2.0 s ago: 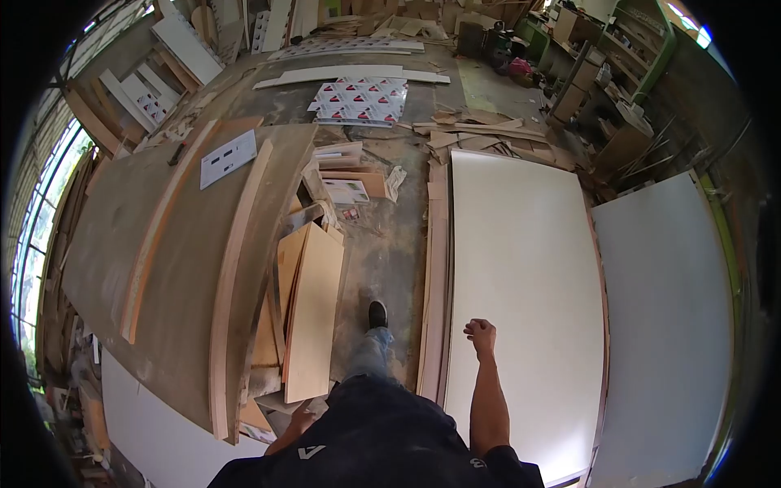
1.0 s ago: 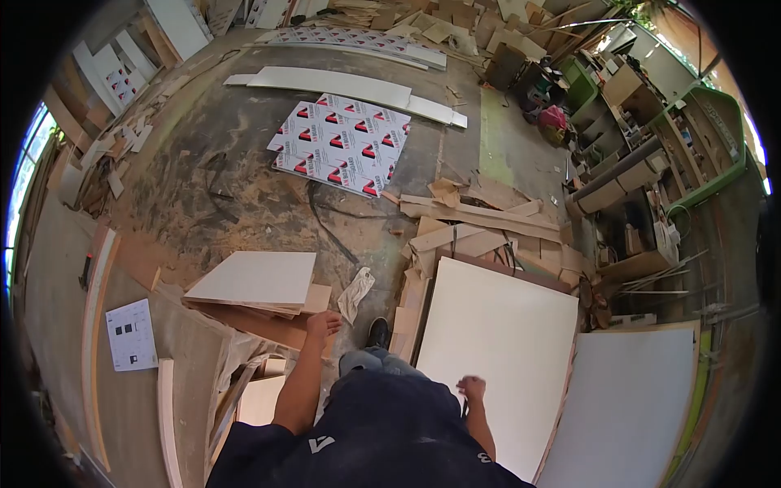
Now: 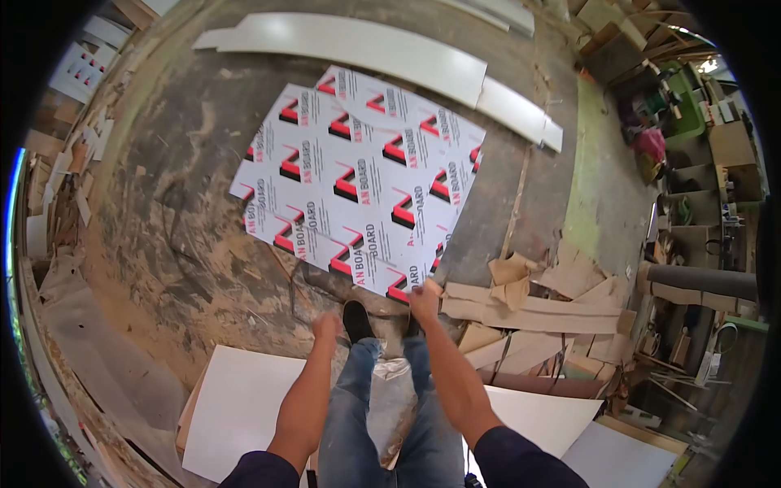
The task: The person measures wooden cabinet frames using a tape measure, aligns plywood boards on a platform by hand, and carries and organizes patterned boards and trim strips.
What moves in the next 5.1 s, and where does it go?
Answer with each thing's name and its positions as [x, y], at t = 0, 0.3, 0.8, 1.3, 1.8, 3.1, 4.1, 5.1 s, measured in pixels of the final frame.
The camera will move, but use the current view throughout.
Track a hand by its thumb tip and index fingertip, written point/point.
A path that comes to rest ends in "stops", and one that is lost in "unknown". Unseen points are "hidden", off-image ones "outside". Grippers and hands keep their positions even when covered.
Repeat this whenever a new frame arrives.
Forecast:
small bundle of AN BOARD printed panels: [359, 179] [359, 179] [379, 189] [355, 188] [340, 184] hidden outside hidden
left hand: [332, 311]/[334, 313] [355, 252]/[339, 248] [371, 236]/[360, 242] [345, 251]/[334, 260] [335, 248]/[316, 266] unknown
right hand: [408, 292]/[414, 291] [397, 234]/[419, 232] [410, 225]/[414, 234] [399, 236]/[419, 235] [411, 211]/[409, 212] outside outside [432, 286]/[436, 284]

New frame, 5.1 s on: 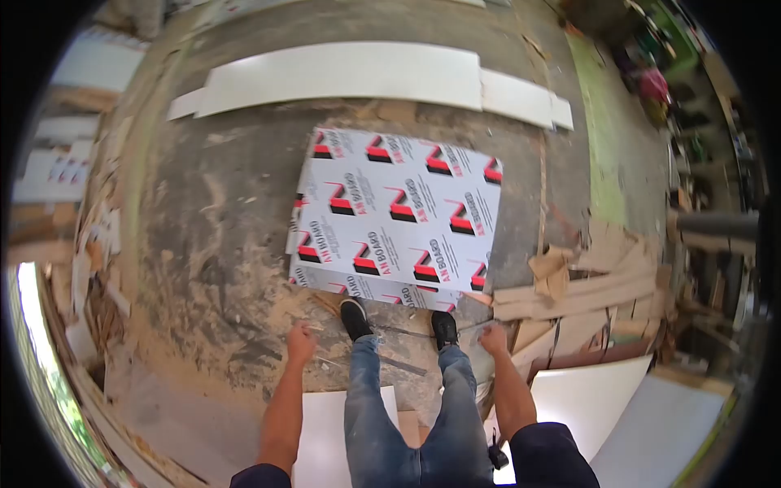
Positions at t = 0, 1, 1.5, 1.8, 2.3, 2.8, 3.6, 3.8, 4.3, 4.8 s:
thick stack of AN BOARD printed panels: [398, 210] [402, 231] [395, 238] [394, 236] [393, 245] [397, 252] [394, 231] [396, 220] [395, 234] [397, 209]
left hand: [323, 343]/[314, 334] [321, 250]/[319, 220] [319, 257]/[311, 222] [321, 247]/[306, 226] [313, 234]/[307, 235] [316, 236]/[313, 238] [314, 229]/[311, 239] [318, 228]/[311, 238] [299, 231]/[283, 245] [277, 180]/[270, 191]
right hand: [483, 340]/[486, 336] [462, 278]/[482, 260] [450, 289]/[467, 276] [448, 289]/[465, 276] [455, 279]/[458, 282] [464, 285]/[463, 288] [471, 278]/[469, 282] [472, 277]/[471, 279] [487, 286]/[489, 295] [521, 240]/[519, 248]

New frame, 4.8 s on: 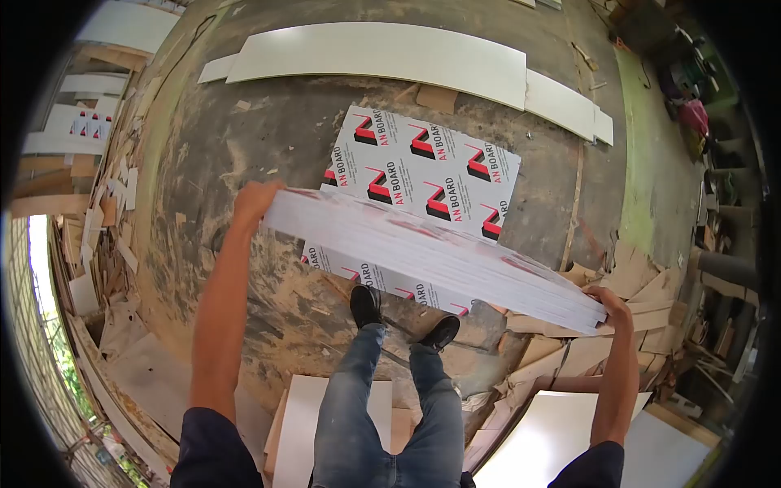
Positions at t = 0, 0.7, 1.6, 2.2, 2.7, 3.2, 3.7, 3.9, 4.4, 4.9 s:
thick stack of AN BOARD printed panels: [427, 254] [423, 222] [437, 238] [478, 230] [479, 227] [472, 232] [467, 232] [464, 231] [427, 228] [336, 224]
left hand: [286, 181]/[272, 198] [256, 165]/[278, 152] [272, 181]/[286, 167] [289, 164]/[301, 152] [290, 161]/[301, 153] [284, 171]/[293, 168] [283, 169]/[293, 169] [281, 169]/[292, 169] [265, 184]/[278, 182] [259, 195]/[255, 184]
right hand: [588, 288]/[584, 299] [612, 289]/[601, 280] [602, 313]/[605, 298] [606, 296]/[602, 284] [609, 292]/[606, 285] [613, 288]/[612, 279] [614, 294]/[611, 282] [616, 301]/[611, 286] [433, 251]/[453, 194] [397, 260]/[406, 221]

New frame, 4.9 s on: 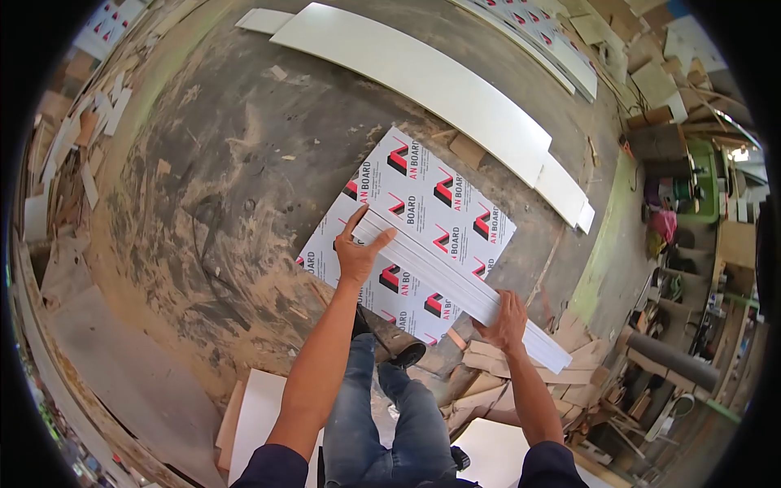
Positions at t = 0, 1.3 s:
thick stack of AN BOARD printed panels: [454, 283] [488, 276]
right hand: [478, 318]/[498, 293] [499, 322]/[514, 289]

